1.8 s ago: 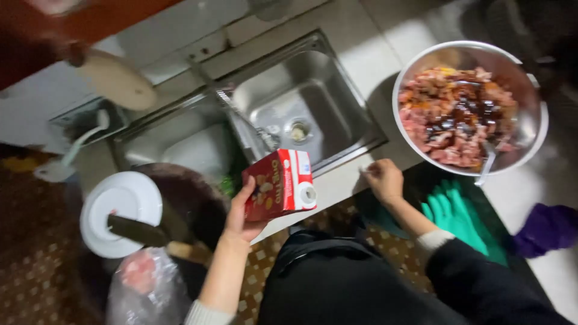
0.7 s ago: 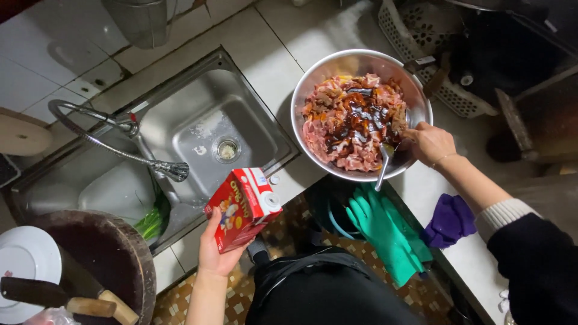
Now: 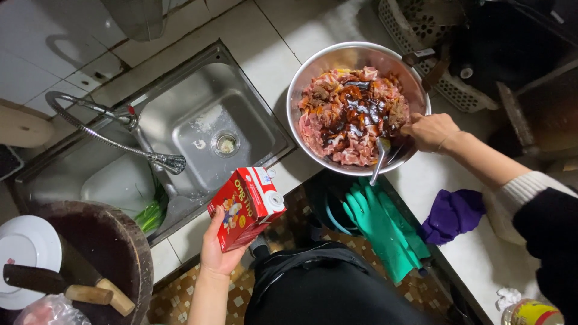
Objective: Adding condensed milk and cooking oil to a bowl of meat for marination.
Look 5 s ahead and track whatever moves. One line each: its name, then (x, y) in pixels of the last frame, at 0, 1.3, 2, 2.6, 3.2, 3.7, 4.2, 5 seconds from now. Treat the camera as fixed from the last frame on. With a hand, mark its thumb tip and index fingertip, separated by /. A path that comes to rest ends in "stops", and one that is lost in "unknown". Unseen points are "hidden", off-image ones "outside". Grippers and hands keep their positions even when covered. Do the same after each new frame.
red condensed milk carton: (246, 208) (259, 111) (294, 59) (285, 44) (251, 51) (261, 46) (313, 46) (335, 46)
metal spoon: (400, 146) (368, 132) (350, 121) (369, 68) hidden hidden (373, 108) (371, 111)
left hand: (221, 208)/(237, 199) (244, 112)/(243, 95) (280, 56)/(277, 25) (267, 38)/(266, 20) (228, 44)/(233, 41) (240, 40)/(242, 36) (296, 36)/(295, 15) (319, 44)/outside
right hand: (413, 136)/(411, 138) (390, 132)/(378, 131) (381, 126)/(365, 124) (393, 70)/(390, 65) (354, 53)/(354, 56) (357, 68)/(356, 60) (404, 115)/(395, 108) (395, 114)/(386, 108)

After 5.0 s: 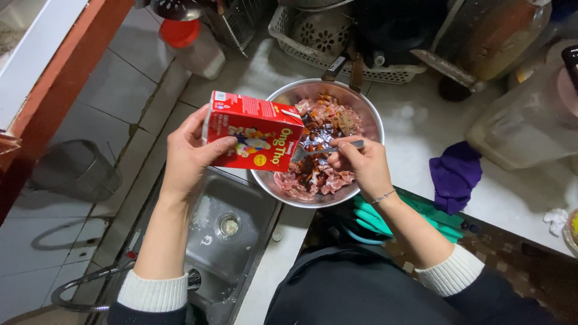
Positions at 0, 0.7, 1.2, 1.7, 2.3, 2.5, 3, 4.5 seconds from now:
red condensed milk carton: (253, 132) (232, 130) (228, 128) (232, 127) (211, 126) (200, 131) (196, 136) (209, 133)
metal spoon: (321, 151) (306, 149) (304, 149) (307, 147) (302, 147) stops
left hand: (238, 141)/(216, 103) (214, 140)/(192, 101) (212, 138)/(189, 100) (218, 137)/(192, 96) (197, 133)/(176, 108) (181, 138)/(165, 120) (178, 143)/(164, 125) (189, 141)/(174, 122)
right hand: (340, 143)/(330, 141) (329, 141)/(320, 139) (327, 140)/(319, 138) (328, 138)/(319, 138) (328, 137)/(319, 136) (329, 136)/(319, 135) (327, 136)/(319, 135) (322, 133)/(314, 132)

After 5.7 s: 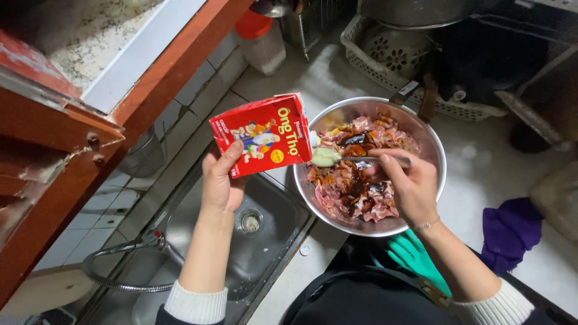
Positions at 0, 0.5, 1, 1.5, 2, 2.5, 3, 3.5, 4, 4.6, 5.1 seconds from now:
red condensed milk carton: (262, 135) (292, 141) (276, 163) (271, 167) (263, 171) (294, 181) (257, 204) (256, 205) (257, 205) (241, 189) (252, 169)
metal spoon: (352, 159) (372, 156) (384, 140) (368, 118) (380, 126) (400, 130) (363, 142) (357, 153) (366, 162) (368, 152) (338, 178)
steel bowl of meat: (369, 166) (369, 166) (369, 166) (369, 166) (369, 166) (368, 168) (331, 185) (337, 184) stops
left hand: (242, 144)/(235, 134) (272, 149)/(271, 147) (257, 174)/(265, 167) (252, 177)/(261, 172) (243, 182)/(254, 175) (273, 192)/(287, 186) (237, 213)/(254, 212) (237, 215)/(254, 212) (238, 216)/(254, 212) (222, 198)/(221, 187) (233, 178)/(216, 150)
right hand: (382, 156)/(371, 151) (390, 178)/(380, 172) (406, 159)/(399, 149) (378, 116)/(375, 109) (401, 136)/(396, 131) (420, 133)/(417, 127) (371, 146)/(367, 141) (372, 171)/(363, 165) (374, 170)/(370, 165) (385, 168)/(378, 160) (366, 172)/(356, 170)

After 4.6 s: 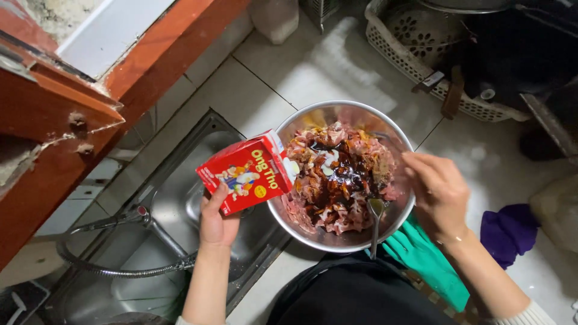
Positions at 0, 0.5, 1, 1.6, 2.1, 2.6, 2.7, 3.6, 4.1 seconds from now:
red condensed milk carton: (246, 173) (267, 157) (264, 153) (259, 151) (252, 152) (257, 155) (259, 154) (228, 151) (218, 152)
metal spoon: (394, 148) (359, 174) (347, 176) (345, 176) (340, 176) (340, 175) (341, 175) (337, 171) (336, 170)
left hand: (225, 183)/(223, 169) (246, 166)/(226, 130) (246, 164)/(221, 119) (237, 164)/(210, 116) (228, 165)/(203, 118) (234, 166)/(209, 121) (237, 164)/(212, 123) (208, 161)/(190, 139) (193, 163)/(182, 147)
right hand: (409, 168)/(404, 159) (392, 170)/(380, 167) (377, 172)/(367, 170) (375, 170)/(364, 168) (371, 169)/(360, 168) (368, 169)/(356, 169) (367, 169)/(356, 168) (370, 165)/(359, 163) (372, 164)/(360, 162)

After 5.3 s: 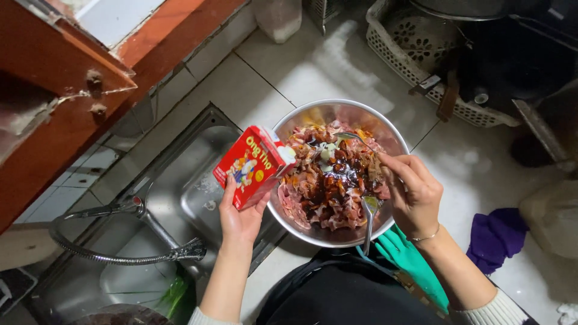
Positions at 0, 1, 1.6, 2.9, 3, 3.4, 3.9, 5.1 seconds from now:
red condensed milk carton: (252, 168) (243, 183) (248, 181) (259, 168) (266, 163) (289, 159) (277, 154) (272, 148)
metal spoon: (366, 146) (319, 148) hidden (402, 165) (392, 172) (366, 184) (359, 179) (347, 175)
left hand: (226, 178)/(241, 179) (217, 191)/(234, 189) (222, 191)/(237, 182) (234, 170)/(238, 165) (242, 164)/(241, 157) (271, 161)/(253, 135) (258, 157)/(240, 129) (258, 149)/(232, 116)
right hand: (385, 168)/(379, 158) (331, 155)/(323, 146) (319, 154)/(310, 144) (437, 175)/(426, 166) (432, 178)/(420, 171) (394, 184)/(385, 178) (384, 179)/(375, 175) (377, 172)/(367, 169)

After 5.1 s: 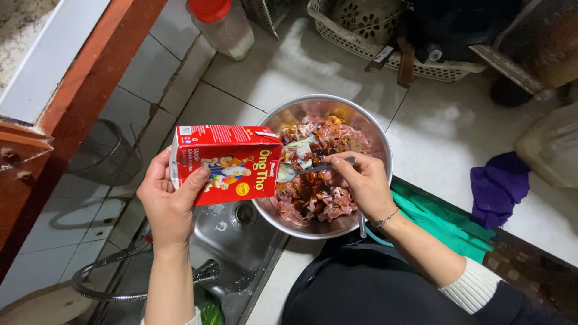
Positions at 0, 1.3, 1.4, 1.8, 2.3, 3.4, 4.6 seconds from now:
red condensed milk carton: (226, 164) (216, 165) (217, 165) (202, 170) (196, 173) (201, 171) (239, 195)
metal spoon: (309, 169) (306, 169) (306, 168) (303, 169) (302, 168) (303, 167) (326, 139)
left hand: (210, 169)/(182, 146) (197, 167)/(173, 151) (197, 168)/(175, 152) (177, 175)/(166, 164) (168, 180)/(164, 174) (175, 180)/(171, 175) (215, 204)/(231, 200)
right hand: (336, 159)/(327, 158) (335, 157)/(325, 157) (335, 157)/(325, 157) (334, 157)/(324, 157) (334, 156)/(324, 155) (334, 155)/(325, 153) (355, 152)/(346, 146)

